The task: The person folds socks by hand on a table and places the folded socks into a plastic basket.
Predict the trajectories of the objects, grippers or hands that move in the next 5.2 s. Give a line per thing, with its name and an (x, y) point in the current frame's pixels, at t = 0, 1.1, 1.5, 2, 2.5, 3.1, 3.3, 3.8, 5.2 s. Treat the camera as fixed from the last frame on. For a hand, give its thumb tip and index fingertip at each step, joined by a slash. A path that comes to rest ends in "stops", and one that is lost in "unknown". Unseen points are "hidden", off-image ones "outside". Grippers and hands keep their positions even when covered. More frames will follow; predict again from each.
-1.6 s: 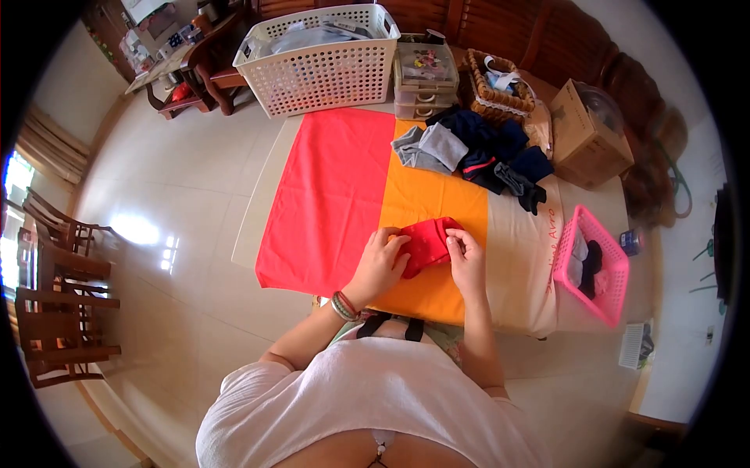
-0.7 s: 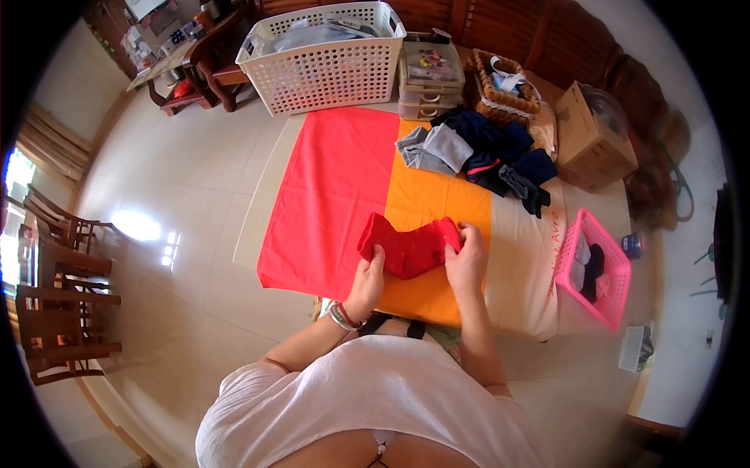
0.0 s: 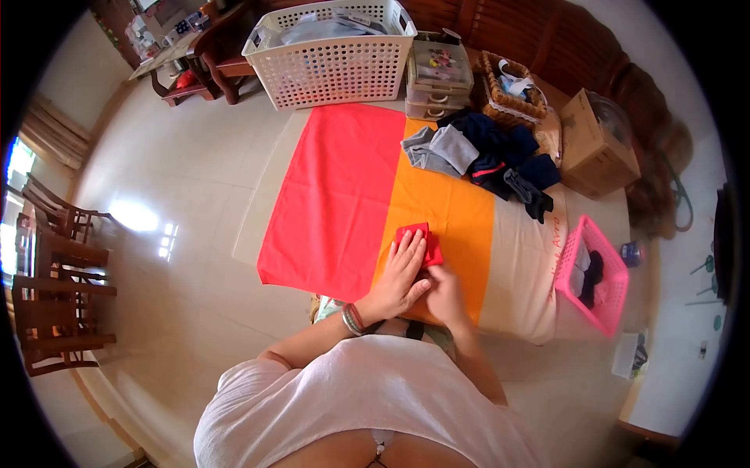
red socks: (423, 245) (423, 258) (412, 261) (413, 260) (417, 267) (441, 264) (452, 256) (450, 244) (447, 249)
left hand: (431, 283)/(424, 240) (421, 257)/(409, 252) (413, 254)/(411, 252) (412, 256)/(408, 253) (403, 244)/(404, 246) (432, 233)/(432, 233) (431, 237)/(435, 234) (442, 262)/(422, 256) (425, 242)/(406, 249)
right hand: (423, 277)/(419, 263) (425, 259)/(429, 251) (423, 260)/(428, 247) (422, 260)/(430, 247) (429, 261)/(430, 248) (455, 255)/(450, 235) (464, 245)/(457, 227) (457, 230)/(449, 220) (468, 238)/(469, 222)

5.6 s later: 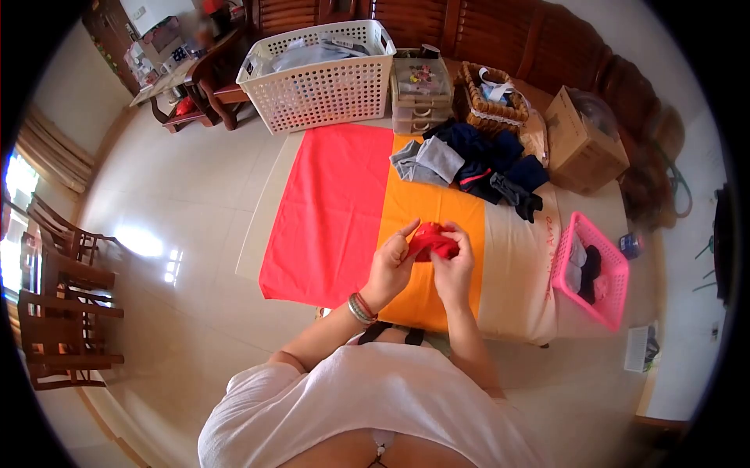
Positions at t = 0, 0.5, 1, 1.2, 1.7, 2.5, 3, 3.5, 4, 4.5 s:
red socks: (430, 242) (433, 245) (420, 238) (426, 238) (423, 245) (609, 274) stops
light gray socks: (439, 159) (439, 159) (439, 159) (439, 159) (439, 159) (439, 159) (438, 158) (423, 206) (419, 268) (426, 256)
left hand: (415, 251)/(400, 256) (422, 237)/(424, 236) (411, 233)/(421, 232) (422, 243)/(426, 233) (423, 253)/(427, 244) (427, 284)/(430, 279) (424, 282)/(428, 279) (395, 251)/(415, 246) (405, 265)/(416, 249) (409, 265)/(407, 255)
right hand: (428, 248)/(441, 235) (436, 246)/(447, 248) (479, 240)/(478, 244) (442, 251)/(455, 243) (441, 256)/(446, 252) (614, 267)/(609, 272) (448, 169)/(459, 150) (445, 218)/(449, 206) (430, 277)/(436, 266) (428, 267)/(439, 263)

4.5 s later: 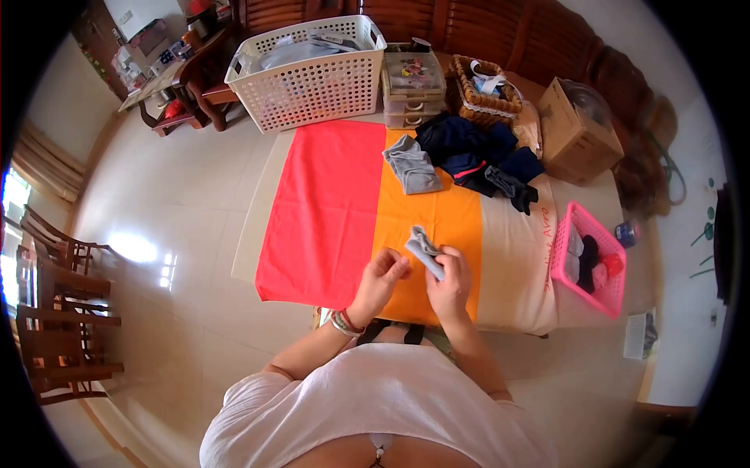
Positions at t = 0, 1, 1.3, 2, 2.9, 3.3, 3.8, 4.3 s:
light gray socks: (424, 252) (398, 249) (411, 253) (411, 264) (415, 230) (409, 225) (434, 254) (445, 267)
left hand: (407, 261)/(404, 251) (392, 250)/(399, 242) (398, 247)/(415, 240) (396, 250)/(419, 250) (409, 248)/(412, 228) (411, 240)/(410, 225) (420, 255)/(430, 254) (427, 268)/(430, 272)
right hand: (427, 263)/(438, 259) (432, 251)/(423, 255) (441, 240)/(433, 244) (414, 253)/(404, 253) (428, 257)/(436, 255) (413, 257)/(421, 255) (423, 264)/(433, 252) (434, 280)/(442, 268)

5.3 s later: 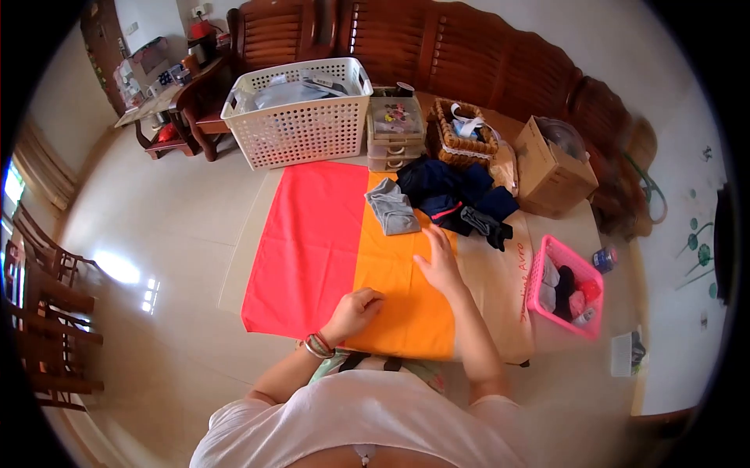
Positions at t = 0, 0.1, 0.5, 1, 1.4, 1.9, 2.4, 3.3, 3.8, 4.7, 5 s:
gray socks: (391, 207) (393, 207) (392, 218) (393, 277) (391, 290) (391, 292) (390, 308) (406, 299) (405, 289) (411, 295) (410, 295)
left hand: (379, 303)/(381, 299) (379, 303)/(381, 299) (376, 302)/(378, 295) (386, 317)/(393, 302) (376, 282)/(374, 273) (389, 281)/(382, 279) (388, 295)/(386, 299) (390, 274)/(394, 279) (399, 282)/(402, 279) (398, 306)/(396, 286) (392, 300)/(385, 289)
right hand: (418, 253)/(427, 230) (402, 232)/(417, 210) (397, 230)/(406, 215) (404, 299)/(425, 274) (396, 299)/(399, 288) (391, 298)/(399, 289) (396, 297)/(404, 300) (425, 290)/(417, 285) (423, 281)/(409, 271) (406, 313)/(410, 269) (400, 308)/(411, 281)

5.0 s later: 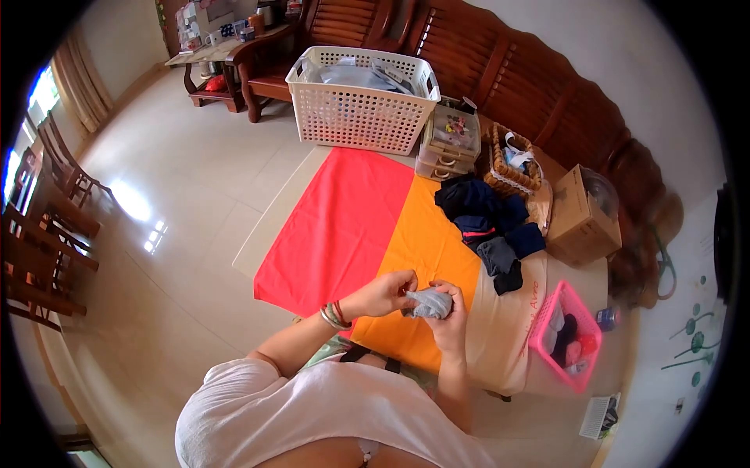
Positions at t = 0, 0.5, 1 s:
gray socks: (430, 303) (429, 285) (429, 279)
right hand: (418, 312)/(437, 290) (428, 289)/(442, 277) (420, 297)/(433, 277)

